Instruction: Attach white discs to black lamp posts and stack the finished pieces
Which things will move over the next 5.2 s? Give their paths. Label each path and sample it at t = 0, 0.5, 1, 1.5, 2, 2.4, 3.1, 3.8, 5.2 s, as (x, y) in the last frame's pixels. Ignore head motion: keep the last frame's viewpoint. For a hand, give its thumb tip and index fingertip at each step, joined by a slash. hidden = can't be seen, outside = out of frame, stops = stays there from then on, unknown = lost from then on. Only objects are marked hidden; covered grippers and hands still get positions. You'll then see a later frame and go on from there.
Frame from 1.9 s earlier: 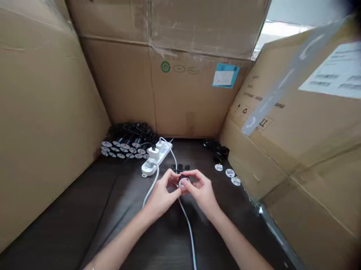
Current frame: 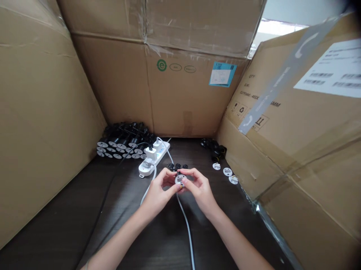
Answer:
black three-lantern lamp post: (179, 172) (179, 172) (180, 170) (181, 169) (180, 168) (178, 166) (179, 163) (169, 162) (136, 131)
white round disc: (180, 181) (182, 182) (180, 181) (181, 182) (181, 180) (178, 182) (179, 183) (166, 175) hidden
left hand: (182, 184)/(177, 178) (182, 184)/(180, 180) (179, 181)/(180, 178) (178, 183)/(180, 180) (177, 183)/(177, 175) (176, 183)/(178, 173) (176, 183)/(179, 171) (171, 172)/(169, 163) (147, 146)/(149, 139)
right hand: (182, 179)/(182, 175) (182, 179)/(180, 171) (184, 181)/(181, 169) (184, 182)/(192, 179) (186, 182)/(184, 170) (185, 182)/(179, 170) (186, 184)/(181, 170) (185, 186)/(189, 166) (185, 181)/(185, 168)

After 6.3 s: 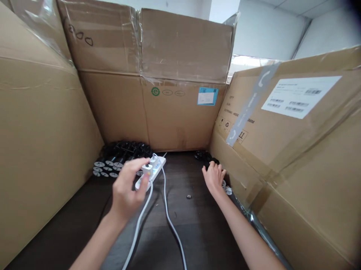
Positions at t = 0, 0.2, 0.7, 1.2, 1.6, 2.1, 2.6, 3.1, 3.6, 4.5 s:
black three-lantern lamp post: (209, 159) (202, 159) (182, 168) (170, 178) (175, 192) (171, 188) (172, 189) (171, 190) (169, 184) (172, 183)
white round disc: (202, 176) (201, 175) (177, 197) (173, 209) (173, 215) (178, 206) (180, 206) (178, 209) (178, 199) (174, 198)
left hand: (148, 174)/(150, 161) (166, 190)/(171, 180) (174, 201)/(171, 181) (168, 198)/(174, 184) (166, 193)/(173, 187) (167, 191)/(171, 184) (170, 193)/(169, 187) (168, 192)/(169, 185) (167, 194)/(171, 185) (168, 196)/(177, 187)
right hand: (205, 167)/(207, 165) (202, 164)/(205, 163) (186, 181)/(182, 179) (179, 189)/(173, 186) (177, 189)/(167, 194) (176, 191)/(173, 193) (176, 189)/(174, 197) (174, 195)/(174, 193) (174, 200)/(180, 197) (178, 196)/(179, 199)

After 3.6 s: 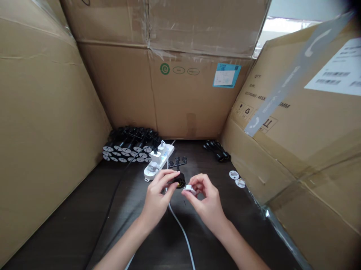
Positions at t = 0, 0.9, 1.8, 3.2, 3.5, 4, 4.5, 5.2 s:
left hand: (177, 183)/(181, 174) (178, 186)/(188, 178) (184, 191)/(185, 184) (183, 190)/(182, 188) (184, 190)/(182, 187) (182, 189)/(182, 186) stops
right hand: (185, 191)/(191, 188) (189, 187)/(191, 191) (189, 186)/(191, 190) (189, 187)/(192, 191) (189, 186)/(192, 191) (188, 186)/(191, 190) (188, 185)/(187, 177) (186, 187)/(182, 179)

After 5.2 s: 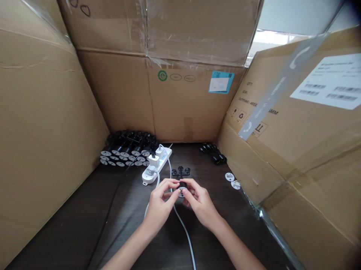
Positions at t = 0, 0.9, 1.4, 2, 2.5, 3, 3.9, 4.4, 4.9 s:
black three-lantern lamp post: (182, 181) (181, 180) (181, 176) (182, 176) (184, 173) (182, 177) (183, 174) (182, 173) (98, 134)
left hand: (179, 190)/(178, 190) (181, 193)/(182, 184) (179, 193)/(180, 188) (177, 190)/(180, 188) (176, 191)/(180, 179) (177, 191)/(182, 185) (180, 192)/(180, 180) (180, 194)/(182, 185) (95, 140)/(91, 135)
right hand: (183, 190)/(179, 183) (183, 192)/(180, 180) (183, 194)/(180, 181) (186, 192)/(181, 178) (185, 193)/(181, 178) (184, 194)/(179, 180) (187, 193)/(183, 177) (183, 197)/(181, 184) (183, 198)/(184, 182)

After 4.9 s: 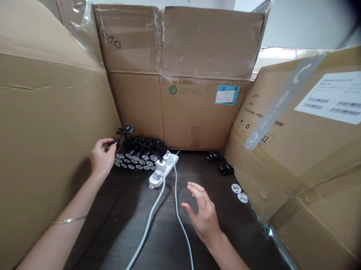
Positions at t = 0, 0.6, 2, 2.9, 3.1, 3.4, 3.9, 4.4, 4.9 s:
black three-lantern lamp post: (117, 139) (121, 144) (120, 147) stops
black three-lantern lamp post: hidden hidden (215, 162) (211, 164) (204, 169) (189, 178) (182, 180) (183, 179) (184, 178)
white round disc: (236, 188) (236, 188) (236, 188) (236, 188) (236, 188) (236, 188) (228, 182) (219, 175) (198, 196)
left hand: (114, 144)/(111, 139) (118, 146)/(119, 144) (95, 148)/(97, 141) (174, 186)/(179, 182) (177, 191)/(184, 186) (186, 198)/(189, 179) (182, 194)/(186, 182) (182, 196)/(185, 186) (183, 194)/(187, 184)
right hand: (186, 202)/(188, 186) (188, 201)/(187, 187) (211, 175)/(208, 170) (208, 171)/(210, 165) (202, 181)/(203, 172) (191, 197)/(188, 185) (235, 184)/(233, 179) (222, 176)/(218, 175) (199, 196)/(203, 199)

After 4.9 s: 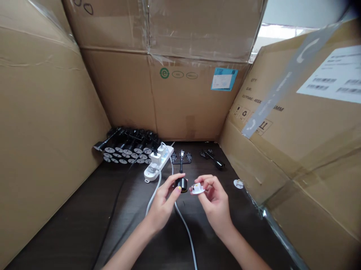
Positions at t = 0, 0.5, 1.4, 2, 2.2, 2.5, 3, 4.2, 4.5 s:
white round disc: (197, 188) (195, 186) (187, 191) stops
left hand: (180, 187)/(184, 176) (179, 184)/(182, 174) (181, 187)/(186, 174) (185, 195)/(189, 178) stops
right hand: (198, 188)/(202, 190) (193, 188)/(200, 183) (191, 188)/(193, 192) (191, 191)/(195, 192) (191, 191)/(195, 193) (190, 192)/(194, 193) (190, 192)/(194, 194) (193, 192)/(193, 197) (194, 193)/(190, 196)

